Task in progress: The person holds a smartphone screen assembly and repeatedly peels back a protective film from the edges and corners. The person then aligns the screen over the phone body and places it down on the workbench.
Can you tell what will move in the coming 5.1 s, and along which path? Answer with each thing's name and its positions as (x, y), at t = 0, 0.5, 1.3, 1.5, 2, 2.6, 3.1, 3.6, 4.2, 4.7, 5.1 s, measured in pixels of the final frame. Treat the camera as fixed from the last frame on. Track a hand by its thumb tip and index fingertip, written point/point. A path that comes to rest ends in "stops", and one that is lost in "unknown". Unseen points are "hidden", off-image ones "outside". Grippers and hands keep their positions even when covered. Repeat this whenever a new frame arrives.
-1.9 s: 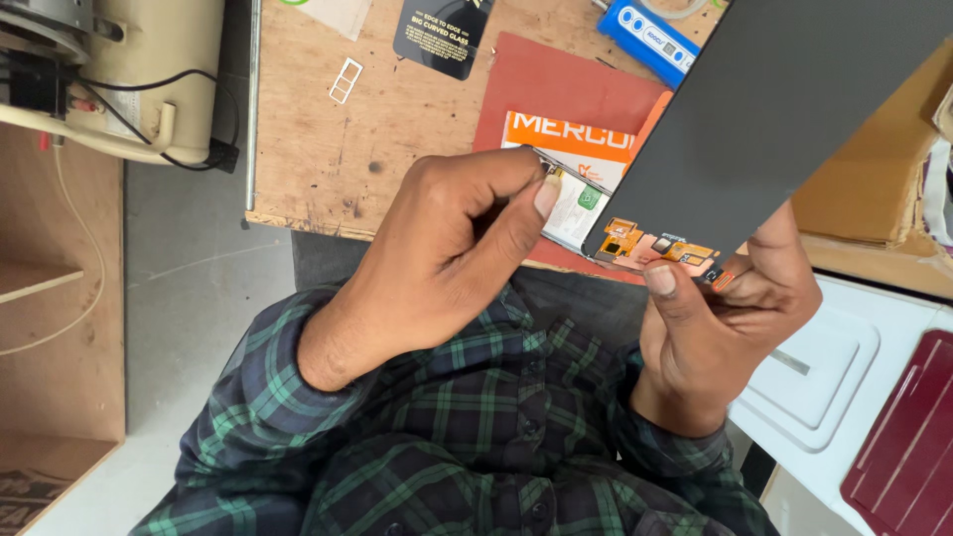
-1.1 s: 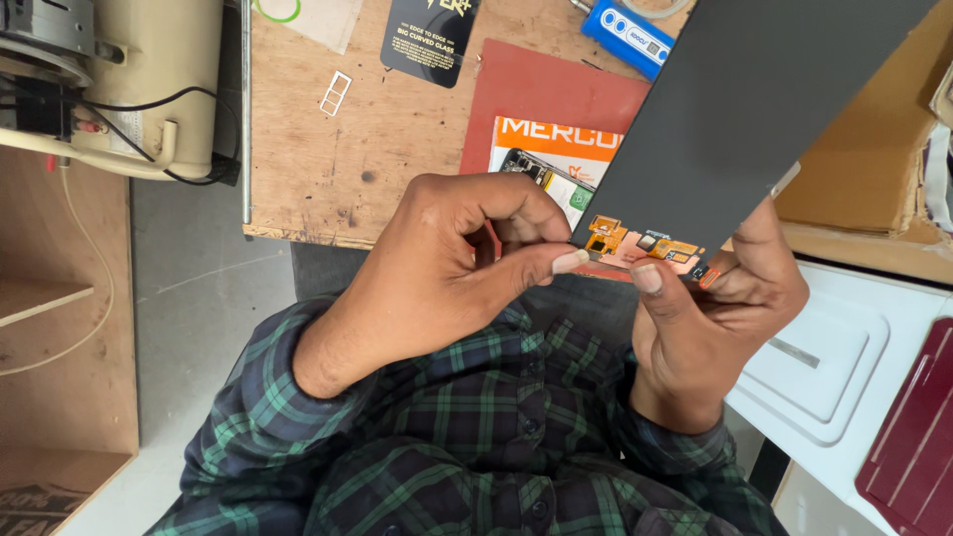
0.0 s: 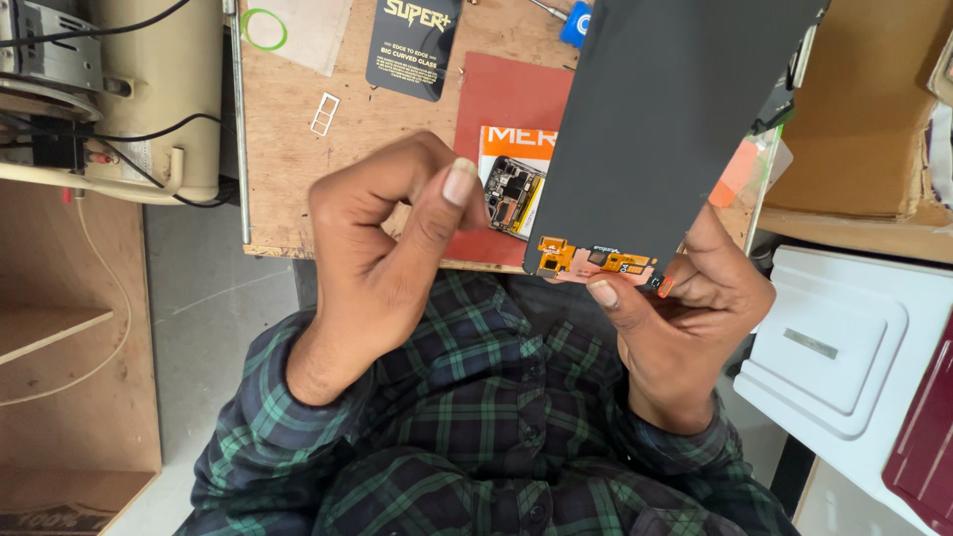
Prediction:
black smartphone screen assembly: (655, 127) (521, 155) (498, 172) (498, 172) (530, 198) (527, 202) (536, 211) (560, 217) (552, 231) (587, 283) (613, 318)
left hand: (470, 169)/(461, 205) (528, 225)/(530, 207) (521, 225)/(516, 230) (521, 227)/(517, 232) (546, 248)/(544, 234) (553, 252)/(547, 237) (562, 249)/(565, 223) (576, 266)/(577, 236) (575, 277)/(573, 245) (586, 323)/(564, 312) (589, 339)/(579, 302)
right hand: (595, 263)/(648, 187) (537, 318)/(561, 233) (527, 324)/(551, 235) (526, 323)/(550, 240) (600, 296)/(631, 232) (552, 314)/(618, 210) (552, 344)/(651, 137) (609, 345)/(721, 116) (572, 354)/(666, 182) (855, 285)/(901, 173) (801, 307)/(817, 278)

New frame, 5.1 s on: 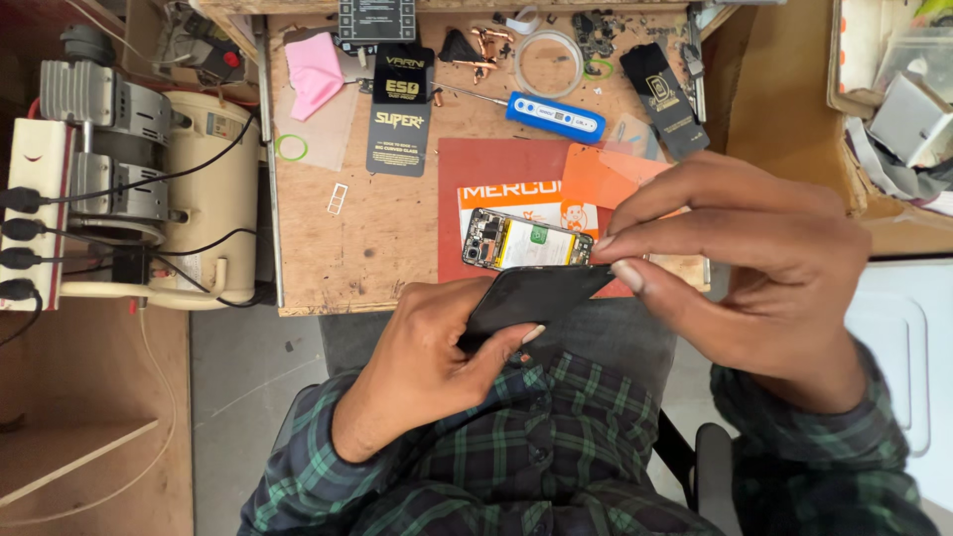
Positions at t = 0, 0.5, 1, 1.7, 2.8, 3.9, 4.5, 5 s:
black smartphone screen assembly: (532, 302) (537, 308) (530, 307) (527, 308) (539, 294) (575, 288) stops
left hand: (532, 329)/(522, 306) (523, 343)/(493, 327) (513, 342)/(484, 327) (506, 341)/(478, 329) (550, 326)/(545, 295) (496, 290)/(509, 279) (497, 305)/(489, 298) (466, 281)/(462, 266)
right hand: (626, 263)/(616, 240) (620, 285)/(614, 269) (609, 299)/(606, 273) (615, 297)/(613, 278) (563, 295)/(564, 280) (591, 279)/(597, 228) (579, 280)/(575, 236) (582, 279)/(576, 234)

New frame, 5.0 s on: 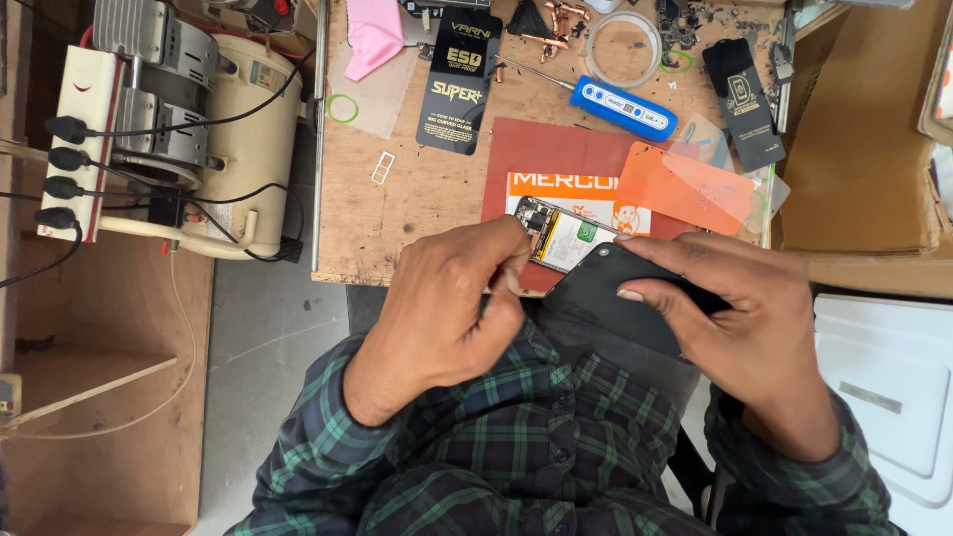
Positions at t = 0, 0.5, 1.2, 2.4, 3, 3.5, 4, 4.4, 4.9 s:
black smartphone screen assembly: (622, 301) (634, 304) (615, 302) (627, 298) (637, 296) (645, 295) (672, 282) (671, 282) (654, 282)
left hand: (511, 279)/(509, 263) (553, 287)/(559, 282) (542, 294)/(538, 284) (556, 286)/(558, 278) (553, 295)/(565, 278) (551, 300)/(567, 282) (547, 302)/(549, 294) (537, 267)/(526, 282) (558, 278)/(567, 281)
right hand: (632, 291)/(634, 242) (641, 291)/(645, 241) (619, 296)/(621, 248) (633, 287)/(640, 245) (646, 283)/(660, 244) (654, 281)/(672, 242) (686, 262)/(713, 226) (687, 261)/(715, 225) (664, 264)/(690, 223)

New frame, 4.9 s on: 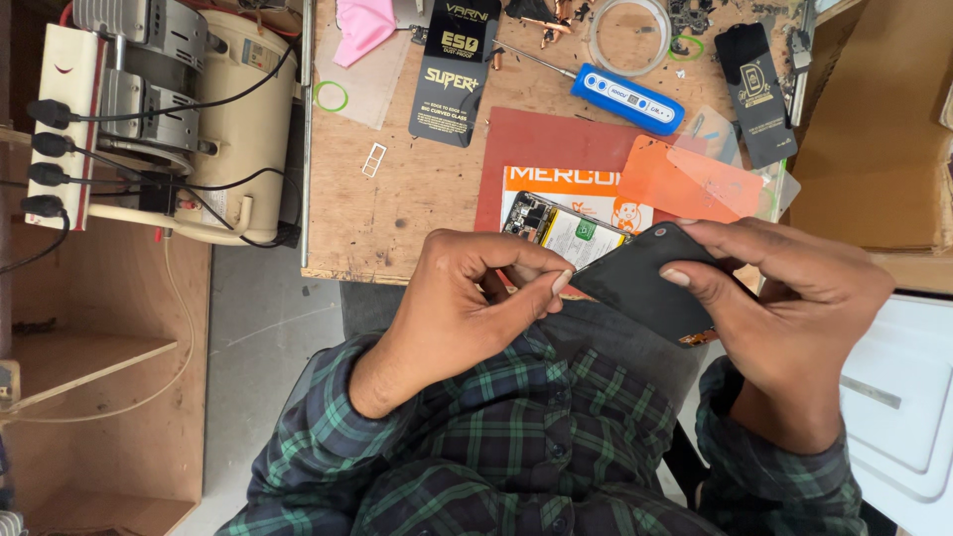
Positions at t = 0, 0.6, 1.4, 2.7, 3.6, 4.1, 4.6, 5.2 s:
black smartphone screen assembly: (658, 283) (639, 280) (634, 276) (640, 271) (700, 244) (717, 235) (759, 221) (746, 222)
left hand: (556, 276)/(566, 279) (552, 288)/(540, 288) (551, 280)/(537, 288) (576, 297)/(565, 306) (605, 326)/(591, 332) (605, 326)/(591, 331) (586, 289)/(584, 298) (601, 306)/(611, 296)
right hand: (669, 263)/(699, 220) (664, 257)/(696, 226) (666, 254)/(692, 231) (675, 245)/(702, 219) (762, 223)/(772, 188) (786, 208)/(791, 181) (841, 196)/(835, 160) (827, 195)/(821, 163)

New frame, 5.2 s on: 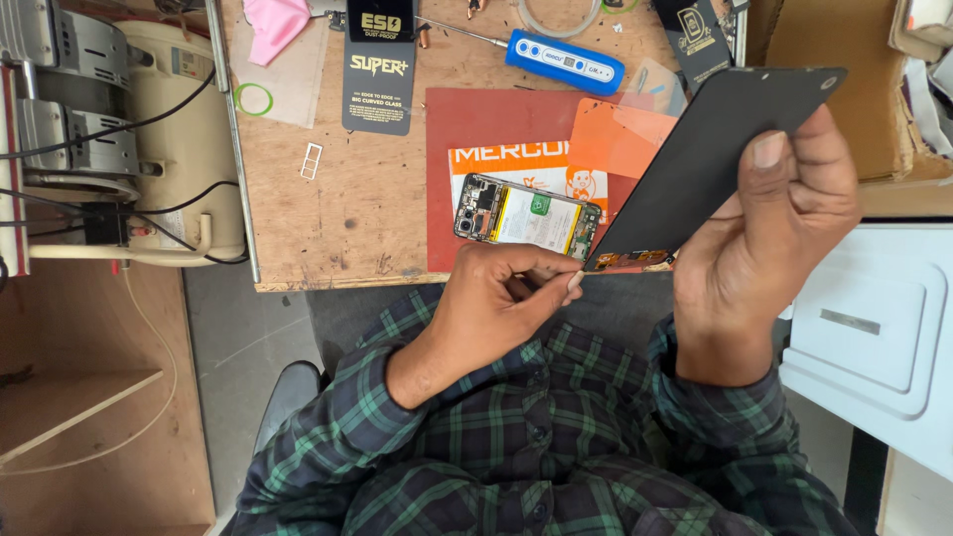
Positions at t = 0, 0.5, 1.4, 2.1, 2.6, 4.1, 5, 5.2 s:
black smartphone screen assembly: (697, 176) (648, 189) (664, 179) (638, 191) (615, 201) (712, 165) (666, 173) (667, 172)
left hand: (563, 281)/(573, 269) (553, 283)/(535, 287) (559, 265)/(560, 243) (549, 251)/(544, 236) (541, 252)/(536, 251) (577, 294)/(571, 280) (545, 261)/(546, 262) (570, 281)/(547, 269)
right hand: (772, 137)/(766, 102) (704, 161)/(726, 131) (719, 146)/(732, 108) (682, 151)/(701, 113) (654, 164)/(673, 135) (788, 130)/(789, 86) (725, 131)/(735, 96) (723, 131)/(731, 100)

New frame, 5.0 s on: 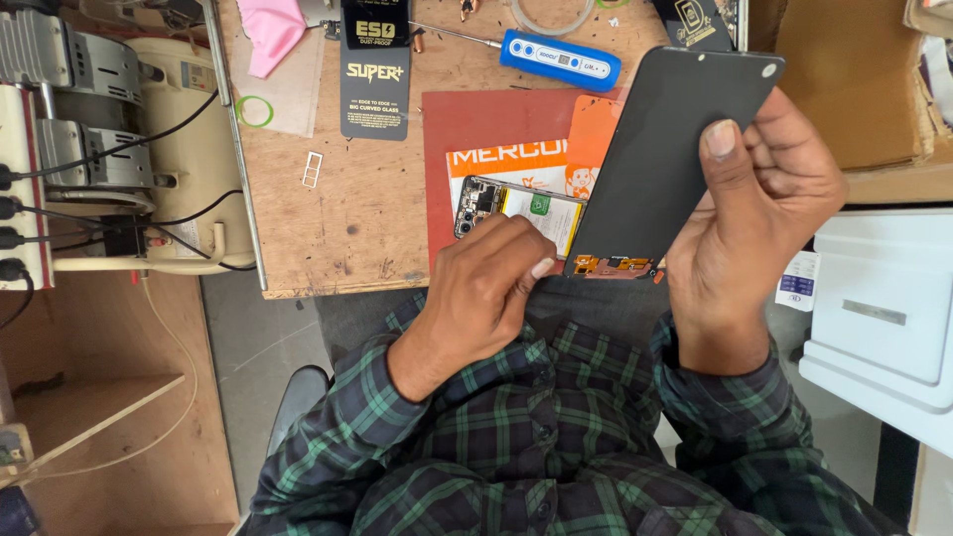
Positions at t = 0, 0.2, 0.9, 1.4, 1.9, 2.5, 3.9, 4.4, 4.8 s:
black smartphone screen assembly: (663, 168) (663, 167) (628, 191) (584, 224) (552, 245) (556, 247) (694, 185) (697, 177) (691, 177)
left hand: (545, 261)/(545, 262) (569, 281)/(546, 269) (510, 220)/(510, 212) (485, 217)/(490, 195) (474, 211)/(475, 199) (481, 222)/(478, 222) (576, 296)/(559, 303) (534, 259)/(529, 282) (574, 293)/(573, 273)
right hand: (721, 123)/(731, 87) (718, 123)/(727, 91) (674, 145)/(691, 115) (614, 187)/(631, 157) (582, 210)/(595, 184) (587, 212)/(602, 186) (765, 147)/(751, 110) (771, 136)/(760, 102) (756, 130)/(754, 98)

